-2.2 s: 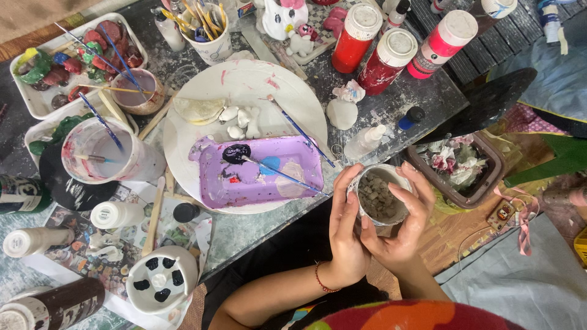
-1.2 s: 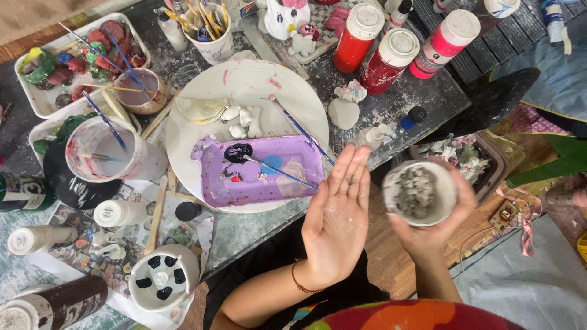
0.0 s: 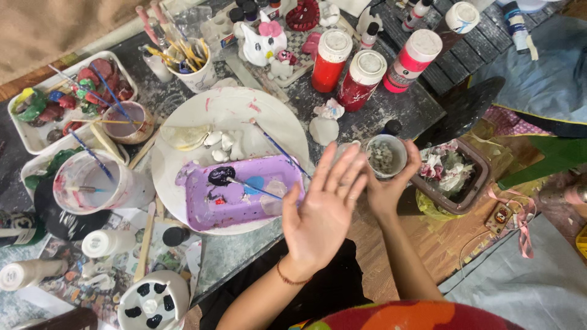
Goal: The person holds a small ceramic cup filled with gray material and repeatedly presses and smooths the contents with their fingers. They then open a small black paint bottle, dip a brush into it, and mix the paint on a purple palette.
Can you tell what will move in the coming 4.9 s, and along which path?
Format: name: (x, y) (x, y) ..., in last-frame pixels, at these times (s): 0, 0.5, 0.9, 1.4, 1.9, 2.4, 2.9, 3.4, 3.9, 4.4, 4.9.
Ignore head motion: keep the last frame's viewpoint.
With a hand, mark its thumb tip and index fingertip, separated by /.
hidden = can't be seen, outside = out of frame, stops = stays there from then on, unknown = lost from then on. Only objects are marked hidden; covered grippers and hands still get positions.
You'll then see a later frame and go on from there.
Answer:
small white cup of gray material: (385, 157) (429, 145) (433, 107) (344, 141) stops
small black paint bottle: (177, 237) (177, 237) (177, 237) (177, 237) (177, 237) (187, 228) (228, 270) (217, 279) (202, 285) (192, 294) (222, 293)
left hand: (293, 181)/(337, 143) (363, 194)/(383, 182) (397, 219)/(399, 201) (374, 196)/(380, 194) (353, 264)/(338, 261) (212, 228)/(185, 202) (248, 275)/(228, 253) (236, 262)/(224, 263) (218, 289)/(201, 264) (200, 271)/(189, 291) (218, 303)/(198, 268)
right hand: (364, 162)/(410, 143) (408, 147)/(457, 136) (408, 111)/(449, 100) (396, 153)/(393, 156) (351, 234)/(357, 239) (273, 253)/(269, 254) (279, 253)/(263, 246) (252, 270)/(252, 251) (243, 276)/(244, 253) (227, 283)/(230, 277) (249, 290)/(257, 261)

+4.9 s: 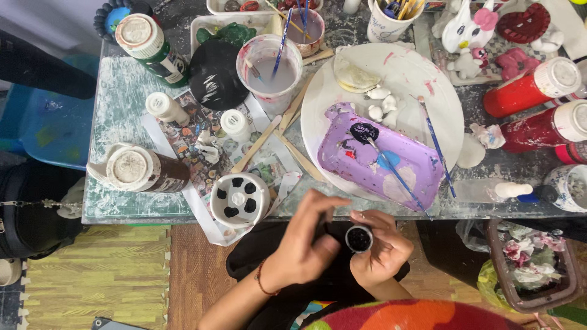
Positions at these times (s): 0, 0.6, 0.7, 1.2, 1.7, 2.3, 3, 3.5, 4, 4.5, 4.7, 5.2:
small black paint bottle: (359, 239) (330, 213) (327, 207) (330, 202) (335, 203) (343, 205) (341, 204) (340, 203) stops
blue paintbrush with black-dipped tip: (399, 177) (399, 177) (399, 177) (399, 173) (414, 168) (413, 248) (408, 230) (420, 220) (434, 173) (412, 152) (412, 152) (410, 158)
left hand: (341, 243)/(343, 202) (345, 221)/(340, 196) (342, 215)/(337, 192) (347, 211)/(341, 188) (347, 210)/(342, 186) (348, 211)/(349, 188) (348, 216)/(348, 188) (348, 212)/(347, 187) stops
right hand: (356, 248)/(378, 230) (424, 195)/(405, 174) (433, 197)/(401, 178) (418, 195)/(403, 179) (410, 173)/(414, 166) (414, 254)/(419, 243) (419, 235)/(417, 227) (446, 227)/(441, 223) (444, 176)/(452, 183) (412, 147)/(417, 153) (410, 149)/(416, 153) (408, 162)/(418, 159)

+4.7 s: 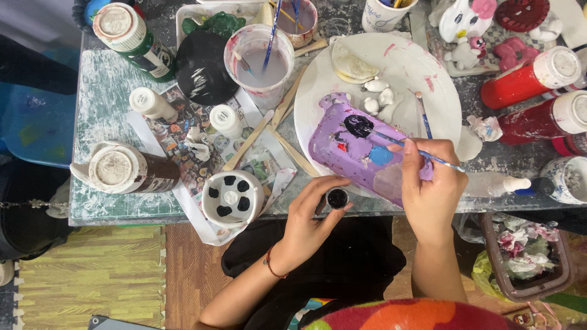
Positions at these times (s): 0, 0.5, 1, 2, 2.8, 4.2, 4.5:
blue paintbrush with black-dipped tip: (413, 150) (409, 156) (425, 256) (410, 214) (412, 157) stops
right hand: (408, 143)/(414, 148) (406, 157)/(415, 154) (419, 248)/(424, 242) (423, 213)/(426, 204) (406, 151)/(416, 154) stops

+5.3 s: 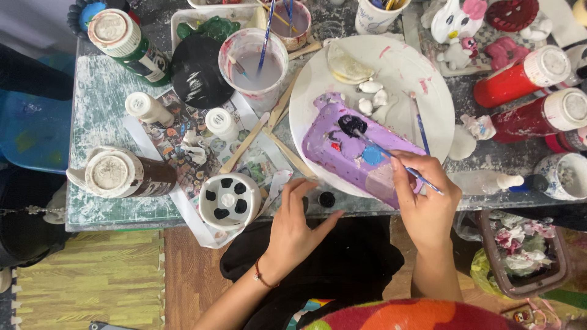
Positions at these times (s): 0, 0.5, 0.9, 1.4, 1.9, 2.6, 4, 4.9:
small black paint bottle: (327, 200) (326, 200) (330, 205) (319, 205) (307, 204) (303, 204) (312, 209) (313, 208)
blue paintbrush with black-dipped tip: (396, 161) (395, 161) (391, 165) (382, 165) stops
left hand: (338, 212)/(312, 181) (340, 198)/(319, 191) (333, 200)/(328, 192) (329, 208)/(329, 193) (299, 198)/(314, 178) (294, 180)/(311, 169) (307, 223)/(314, 186) (297, 215)/(309, 190)
right hand: (396, 161)/(403, 159) (393, 162)/(400, 158) (389, 173)/(401, 169) (392, 183)/(403, 174) (314, 221)/(320, 197) (316, 213)/(314, 197) (312, 222)/(323, 199) (322, 225)/(311, 212)

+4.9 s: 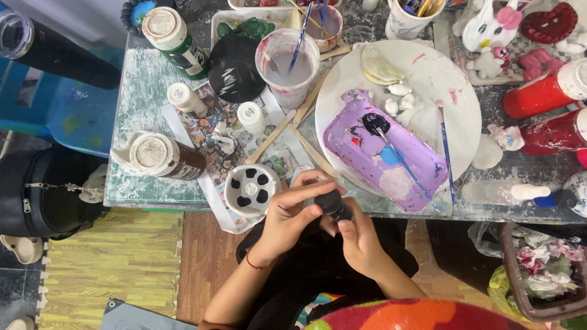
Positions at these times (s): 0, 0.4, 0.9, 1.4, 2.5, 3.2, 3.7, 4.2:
small black paint bottle: (334, 206) (341, 204) (342, 215) (336, 202) (285, 141) (314, 133) stops
round white turntable: (398, 118) (398, 118) (398, 118) (398, 118) (398, 118) (425, 120) (425, 121) (407, 115)
clear spray bottle: (503, 192) (503, 192) (503, 192) (503, 192) (503, 192) (503, 192) outside outside
left hand: (320, 209)/(333, 187) (337, 214)/(332, 190) (327, 211)/(338, 197) (329, 209)/(332, 192) (291, 150)/(288, 127) (363, 168)/(365, 139) (397, 202)/(413, 179) (389, 203)/(415, 182)
right hand: (343, 223)/(331, 210) (337, 209)/(355, 196) (363, 206)/(339, 242) (361, 216)/(332, 205) (333, 200)/(323, 194) (409, 223)/(397, 218) (505, 205)/(582, 214) (533, 234)/(546, 183)

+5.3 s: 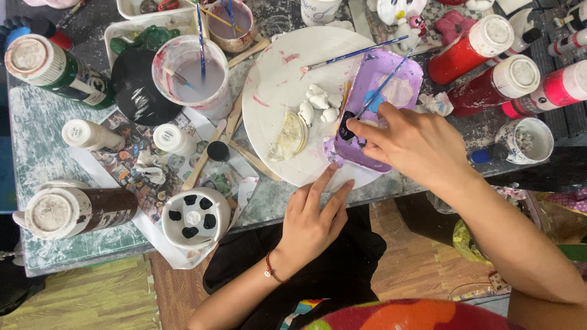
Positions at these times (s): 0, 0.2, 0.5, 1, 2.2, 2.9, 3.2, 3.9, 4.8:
blue paintbrush with black-dipped tip: (382, 87) (382, 87) (382, 87) (382, 87) (382, 87) (382, 87) (385, 154) (390, 186) (382, 204)
purple palette tray: (378, 107) (378, 107) (378, 107) (378, 107) (375, 127) (359, 167) (365, 174) stops
clear spray bottle: (363, 141) (361, 140) (361, 142) (363, 141) (455, 155) (461, 159) stops
left hand: (338, 202)/(350, 179) (337, 204)/(349, 181) (336, 204)/(347, 182) (337, 204)/(348, 181) (346, 188)/(350, 166) (328, 232)/(312, 204) (330, 235)/(313, 207) (329, 237)/(309, 206) (330, 237)/(309, 205)
right hand: (370, 152)/(354, 123) (368, 149)/(351, 121) (367, 145)/(350, 123) (368, 147)/(353, 122) (432, 148)/(485, 136) (422, 138)/(426, 124) (424, 140)/(418, 131) (435, 193)/(430, 187) (427, 216)/(427, 209)

